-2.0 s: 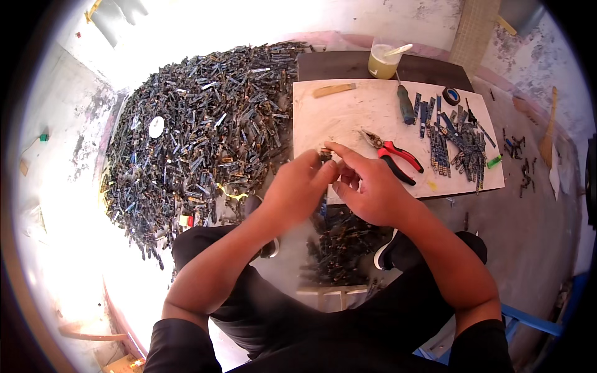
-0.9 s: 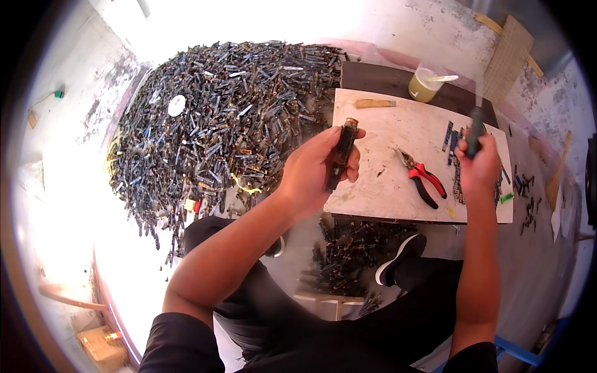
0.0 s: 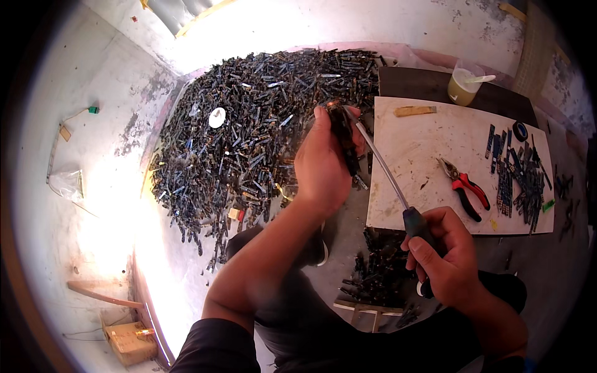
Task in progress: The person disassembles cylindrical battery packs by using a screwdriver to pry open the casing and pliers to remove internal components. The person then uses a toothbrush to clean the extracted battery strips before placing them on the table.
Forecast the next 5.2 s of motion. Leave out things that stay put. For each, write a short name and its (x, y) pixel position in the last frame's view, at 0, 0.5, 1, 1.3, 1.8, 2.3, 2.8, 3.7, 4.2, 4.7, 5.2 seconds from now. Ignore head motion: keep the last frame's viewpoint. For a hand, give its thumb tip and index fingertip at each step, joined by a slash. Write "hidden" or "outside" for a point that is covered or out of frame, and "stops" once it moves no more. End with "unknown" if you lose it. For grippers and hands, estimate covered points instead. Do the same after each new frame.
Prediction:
black battery pack casing with copper end: (345, 140) (345, 140) (350, 140) (349, 133) (357, 128) (356, 130) (358, 131) (344, 131) (357, 134) (391, 155) (413, 172)
long screwdriver with dark green handle: (403, 200) (400, 205) (402, 210) (409, 214) (415, 210) (414, 208) (414, 208) (437, 191) (477, 154) stops
left hand: (313, 109)/(353, 113) (311, 108)/(349, 117) (342, 113)/(360, 118) (360, 123)/(366, 119) (371, 123)/(372, 125) (376, 120)/(369, 128) (377, 120)/(371, 131) (327, 106)/(353, 114) (340, 115)/(367, 111) (376, 134)/(391, 128) (404, 159)/(411, 149)
right hand: (412, 241)/(413, 226) (409, 246)/(401, 228) (415, 237)/(399, 235) (428, 238)/(407, 240) (423, 239)/(409, 233) (418, 240)/(412, 226) (422, 231)/(409, 225) (446, 207)/(430, 199) (483, 166)/(488, 157) (431, 172)/(422, 173) (420, 188)/(414, 177)

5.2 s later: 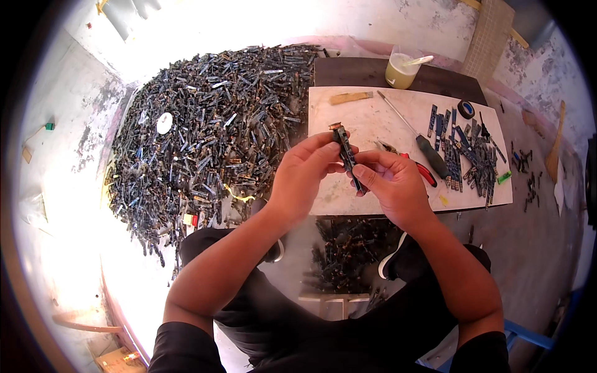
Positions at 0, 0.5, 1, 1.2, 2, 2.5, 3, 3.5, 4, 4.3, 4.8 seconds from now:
black battery pack casing with copper end: (347, 157) (349, 158) (354, 172) (355, 176) (354, 181) (351, 180) (351, 176) (350, 178) (350, 172) (351, 172) (339, 159)
blue battery circuit strip: hidden hidden hidden hidden hidden hidden hidden hidden (367, 174) (365, 175) (360, 161)
left hand: (335, 144)/(344, 134) (349, 160)/(349, 143) (358, 175)/(356, 163) (360, 176)/(359, 171) (358, 172)/(363, 178) (355, 170)/(360, 175) (353, 167)/(357, 184) (351, 171)/(355, 190) (348, 170)/(349, 190) (348, 172)/(347, 192) (337, 153)/(343, 171)
right hand: (355, 171)/(349, 162) (349, 174)/(351, 170) (358, 185)/(360, 147) (359, 184)/(360, 148) (358, 179)/(360, 159) (358, 178)/(356, 155) (358, 177)/(355, 153) (363, 181)/(358, 163) (369, 177)/(368, 177) (369, 178)/(366, 178) (368, 168)/(368, 168)

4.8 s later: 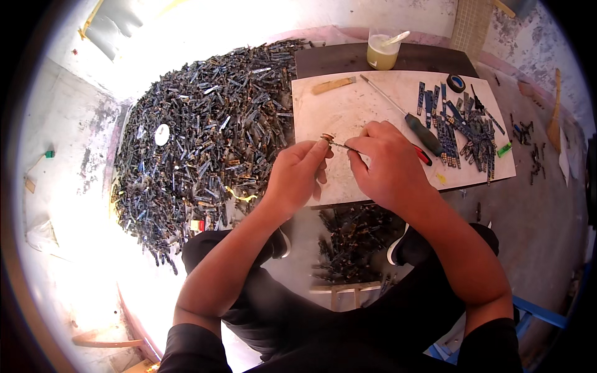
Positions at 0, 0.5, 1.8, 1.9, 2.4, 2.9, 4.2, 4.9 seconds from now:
blue battery circuit strip: (346, 147) (329, 166) (360, 142) (357, 145) (342, 156) (331, 151) (295, 121) (302, 129)
red and black pliers: (419, 152) (419, 152) (419, 152) (419, 152) (419, 152) (389, 146) (350, 167) (344, 172)
left hand: (322, 141)/(332, 159) (315, 141)/(324, 158) (346, 190)/(340, 192) (346, 184)/(341, 184) (335, 167)/(333, 154) (324, 159)/(329, 147) (296, 132)/(291, 121) (297, 138)/(300, 120)
right hand: (355, 153)/(355, 153) (332, 183)/(333, 164) (359, 148)/(353, 139) (357, 151)/(352, 143) (345, 168)/(339, 161) (399, 158)/(401, 148) (379, 211)/(360, 207) (381, 213)/(366, 211)

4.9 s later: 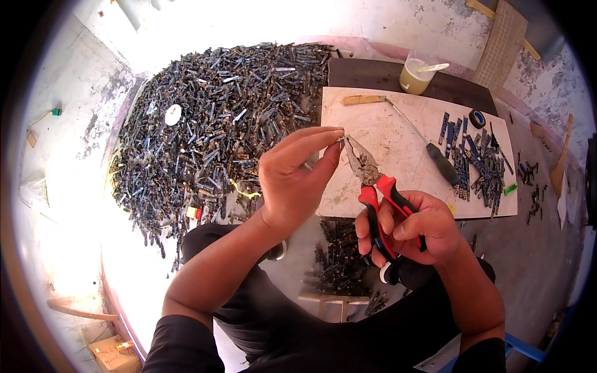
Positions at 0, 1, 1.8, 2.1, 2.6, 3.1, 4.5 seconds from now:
blue battery circuit strip: (338, 140) (333, 152) (342, 142) (336, 149) (342, 142) (339, 158) (325, 148)
red and black pliers: (378, 191) (377, 186) (376, 187) (378, 179) (374, 187) (377, 180) (395, 162)
left hand: (331, 147)/(338, 131) (336, 148)/(335, 140) (340, 147)/(338, 139) (338, 150)/(338, 142) (342, 146)/(338, 141) (340, 161)/(344, 153) (330, 131)/(337, 123)
right hand: (402, 235)/(389, 231) (384, 223)/(388, 221) (399, 220)/(401, 209) (382, 216)/(378, 210) (397, 218)/(395, 211) (385, 208)/(389, 202) (396, 199)/(390, 199)

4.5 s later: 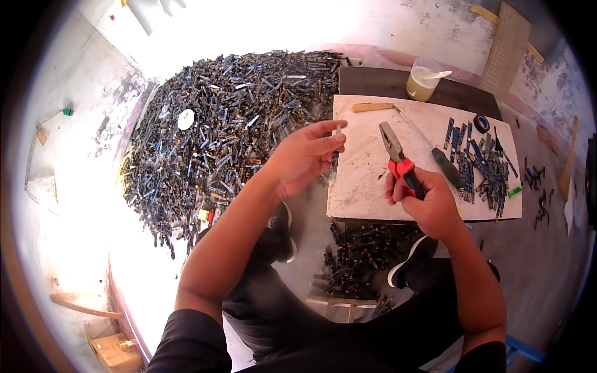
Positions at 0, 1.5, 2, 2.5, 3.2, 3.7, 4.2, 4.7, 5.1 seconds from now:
blue battery circuit strip: (336, 152) (373, 180) (372, 169) (340, 138) (345, 136) (352, 149) (346, 144) (351, 169) (354, 171)
red and black pliers: (401, 165) (419, 150) (414, 152) (393, 180) (393, 181) (382, 182) (413, 157) (415, 163) (420, 166)
left hand: (341, 136)/(348, 129) (367, 169)/(377, 175) (363, 173)/(367, 176) (333, 140)/(340, 131) (335, 139)/(341, 131) (350, 156)/(348, 152) (345, 152)/(345, 147) (353, 171)/(353, 164) (345, 179)/(348, 169)
right hand: (403, 200)/(397, 200) (400, 169)/(397, 169) (395, 174)/(391, 177) (408, 213)/(392, 207) (406, 211)/(397, 203) (384, 216)/(383, 216) (412, 184)/(408, 180) (419, 183)/(420, 176) (421, 190)/(426, 177)

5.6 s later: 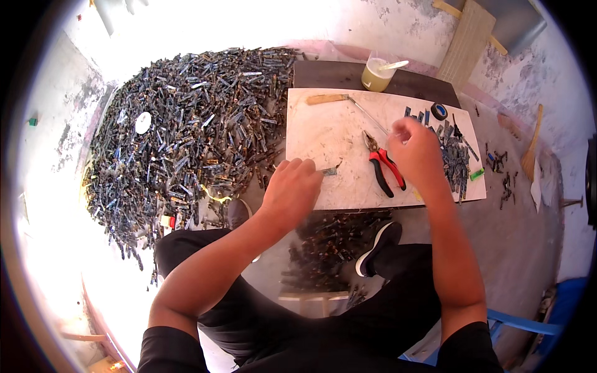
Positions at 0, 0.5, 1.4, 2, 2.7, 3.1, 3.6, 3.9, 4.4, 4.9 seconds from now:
blue battery circuit strip: (326, 173) (318, 175) (322, 174) (316, 176) (312, 185) (308, 194) stops
pale toothbrush with green bristles: (391, 66) (392, 65) (402, 59) (408, 72) (365, 136) (338, 179) (332, 198) (322, 211) (325, 210) (319, 213)
left hand: (314, 182)/(316, 181) (293, 172)/(285, 172) (305, 176)/(290, 174) (299, 184)/(285, 184) (297, 195)/(285, 197) (296, 211)/(285, 211) (296, 211)/(289, 220) stops
right hand: (393, 136)/(396, 132) (399, 69)/(396, 63) (421, 64)/(420, 59) (426, 77)/(426, 77) (378, 159)/(372, 156) (359, 204)/(356, 194) (351, 221)/(340, 198) (348, 235)/(329, 211) stops

